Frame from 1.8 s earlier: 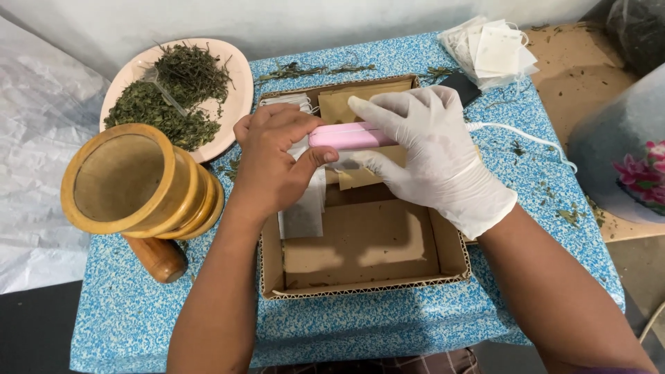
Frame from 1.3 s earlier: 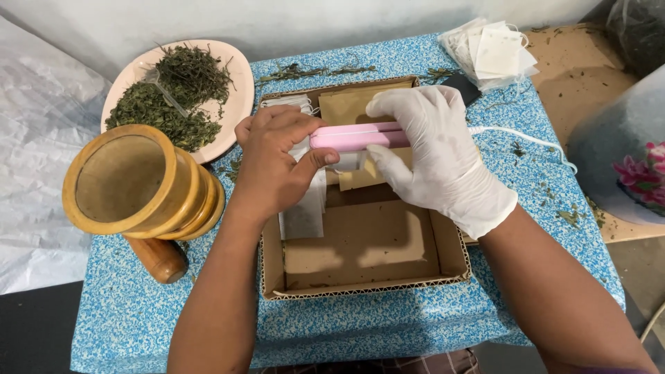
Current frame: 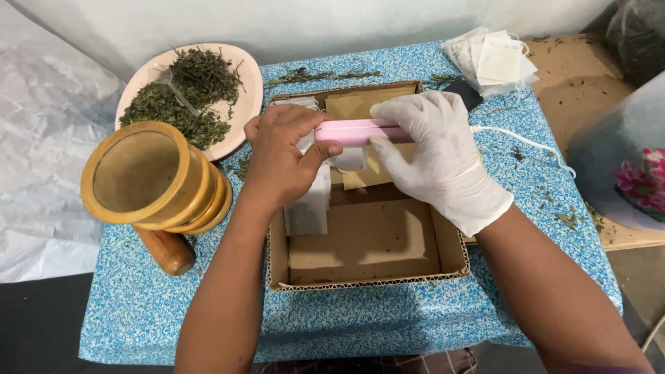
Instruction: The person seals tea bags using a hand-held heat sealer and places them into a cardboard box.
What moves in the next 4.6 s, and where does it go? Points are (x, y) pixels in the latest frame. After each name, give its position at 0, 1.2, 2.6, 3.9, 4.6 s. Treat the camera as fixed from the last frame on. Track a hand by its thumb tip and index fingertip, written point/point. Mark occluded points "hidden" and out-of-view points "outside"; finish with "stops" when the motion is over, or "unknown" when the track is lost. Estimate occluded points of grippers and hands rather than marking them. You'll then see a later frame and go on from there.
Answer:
pink hand-held heat sealer: (387, 131) (403, 140) (367, 146) (416, 143) (404, 105)
white tea bag with string: (349, 158) (364, 162) (361, 223) stops
left hand: (341, 145)/(334, 125) (358, 167)/(350, 117) (337, 197)/(322, 147) (377, 151)/(370, 117) (365, 103)/(364, 70)
right hand: (374, 136)/(378, 115) (392, 150)/(386, 119) (358, 177)/(341, 129) (397, 171)/(397, 115) (379, 119)/(394, 83)

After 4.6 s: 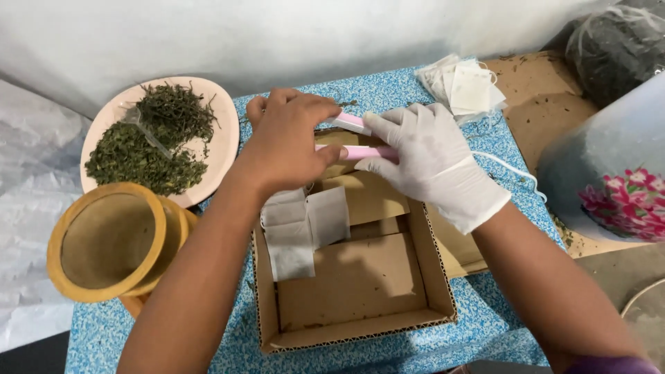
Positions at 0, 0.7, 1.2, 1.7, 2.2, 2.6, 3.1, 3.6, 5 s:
pink hand-held heat sealer: (382, 143) (397, 147) (393, 147) (378, 144) stops
brown kraft paper pouch: (372, 199) (390, 201) (384, 198) (351, 212) (335, 203) (333, 204) (329, 210) (338, 207) (342, 180)
left hand: (345, 153)/(341, 117) (376, 238)/(373, 237) (375, 245)/(392, 209) (333, 229)/(335, 201) (362, 243)/(335, 170) (347, 244)/(345, 183) (338, 244)/(345, 199) (338, 235)/(336, 193) (347, 217)/(314, 133)
right hand: (359, 165)/(372, 130) (400, 183)/(387, 170) (395, 182)/(388, 162) (383, 185)/(365, 159) (347, 198)/(335, 166) (349, 210)/(331, 173) (346, 210)/(338, 177) (345, 198)/(326, 169) (366, 192)/(369, 112)

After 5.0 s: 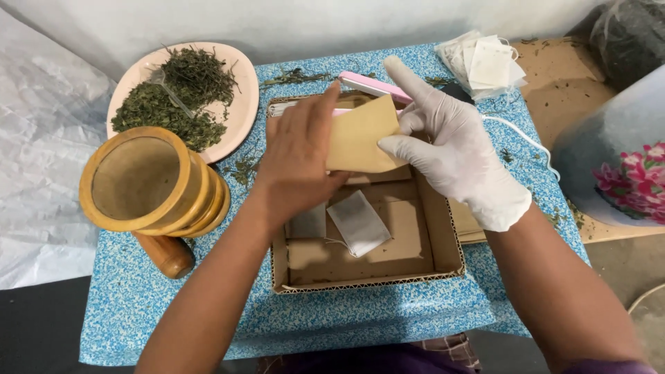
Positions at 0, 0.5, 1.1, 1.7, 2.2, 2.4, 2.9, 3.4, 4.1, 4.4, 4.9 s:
brown kraft paper pouch: (359, 137) (355, 142) (352, 145) (346, 146) (345, 144) (342, 147) (338, 149) (337, 142) (342, 143) stops
left hand: (363, 174)/(336, 86) (345, 184)/(338, 90) (349, 181)/(343, 111) (362, 177)/(348, 114) (368, 189)/(340, 105) (371, 189)/(345, 109) (362, 185)/(345, 113) (367, 175)/(335, 105) (351, 169)/(336, 106) (353, 169)/(330, 104) (365, 174)/(333, 110)
right hand: (384, 143)/(393, 64) (401, 140)/(373, 54) (400, 145)/(376, 63) (387, 156)/(373, 67) (390, 147)/(389, 62) (381, 157)/(376, 73) (374, 157)/(362, 83) (365, 135)/(388, 60) (376, 140)/(367, 135) (382, 135)/(371, 129) (384, 134)/(374, 130)

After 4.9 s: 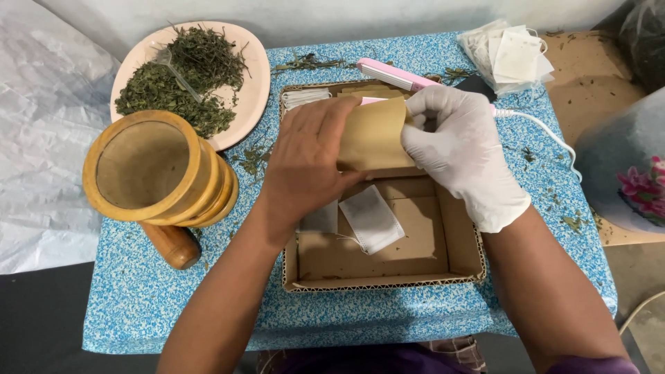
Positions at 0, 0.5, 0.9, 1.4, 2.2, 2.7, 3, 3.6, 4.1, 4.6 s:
white tea bag with string: (371, 219) (371, 219) (371, 219) (371, 219) (371, 219) (371, 219) (367, 221) (415, 159) (420, 117) (419, 126)
brown kraft paper pouch: (367, 135) (371, 139) (366, 135) (367, 136) (364, 128) (359, 133) (360, 132) (362, 141) (367, 148) (362, 146)
left hand: (386, 171)/(355, 101) (393, 182)/(364, 101) (384, 162)/(364, 102) (379, 153)/(367, 115) (389, 172)/(352, 98) (389, 178)/(350, 100) (389, 175)/(352, 100) (391, 194)/(353, 104) (394, 200)/(359, 122) (392, 192)/(357, 112)
right hand: (407, 129)/(397, 124) (397, 128)/(388, 132) (389, 118)/(379, 116) (388, 121)/(371, 107) (412, 161)/(395, 173) (407, 209)/(379, 215) (403, 213)/(370, 215) (427, 144)/(399, 155) (413, 81)/(427, 38) (418, 95)/(405, 48)

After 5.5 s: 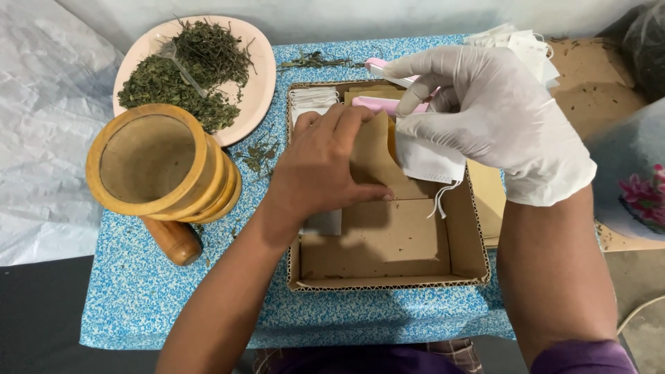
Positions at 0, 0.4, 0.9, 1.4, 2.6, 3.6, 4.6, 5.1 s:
white tea bag with string: (426, 152) (426, 155) (425, 154) (427, 156) (403, 123) (406, 123) (406, 128) (437, 112)
brown kraft paper pouch: (372, 151) (372, 152) (373, 153) (374, 155) (373, 146) (374, 145) (377, 144) (400, 130)
left hand: (395, 201)/(370, 118) (397, 201)/(370, 118) (389, 203)/(375, 116) (390, 204)/(375, 117) (400, 191)/(362, 111) (403, 193)/(362, 109) (401, 190)/(367, 109) (426, 172)/(388, 94)
right hand: (419, 115)/(380, 67) (410, 117)/(382, 68) (410, 126)/(385, 64) (427, 134)/(394, 58) (413, 110)/(404, 54) (419, 104)/(404, 59) (417, 109)/(397, 66) (443, 104)/(436, 52)

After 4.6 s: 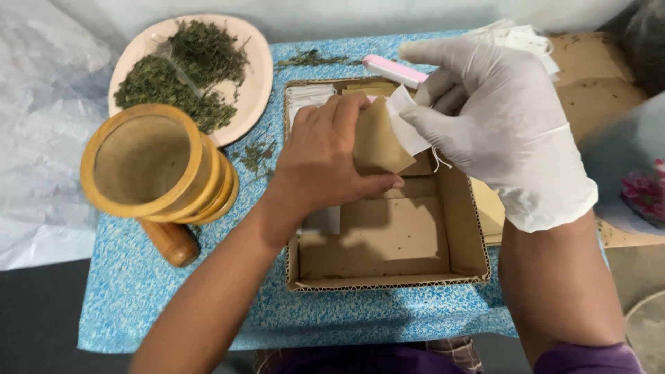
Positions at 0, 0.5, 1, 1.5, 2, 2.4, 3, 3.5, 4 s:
white tea bag with string: (406, 123) (436, 106) (450, 102) (411, 120) (416, 121) (420, 109) hidden hidden hidden
brown kraft paper pouch: (377, 140) (400, 126) (407, 125) (379, 141) (379, 136) (384, 133) (381, 128) (379, 126) (371, 125)
left hand: (401, 186)/(366, 104) (426, 168)/(387, 89) (420, 170)/(396, 80) (393, 173)/(367, 101) (392, 170)/(371, 104) (399, 174)/(363, 106) (405, 162)/(356, 104) (401, 164)/(354, 100) (396, 166)/(344, 111)
right hand: (417, 104)/(396, 60) (444, 98)/(436, 46) (461, 96)/(457, 24) (405, 122)/(391, 80) (385, 153)/(380, 62) (398, 131)/(401, 47) (386, 154)/(387, 48) (390, 144)/(413, 45) (398, 131)/(415, 46)

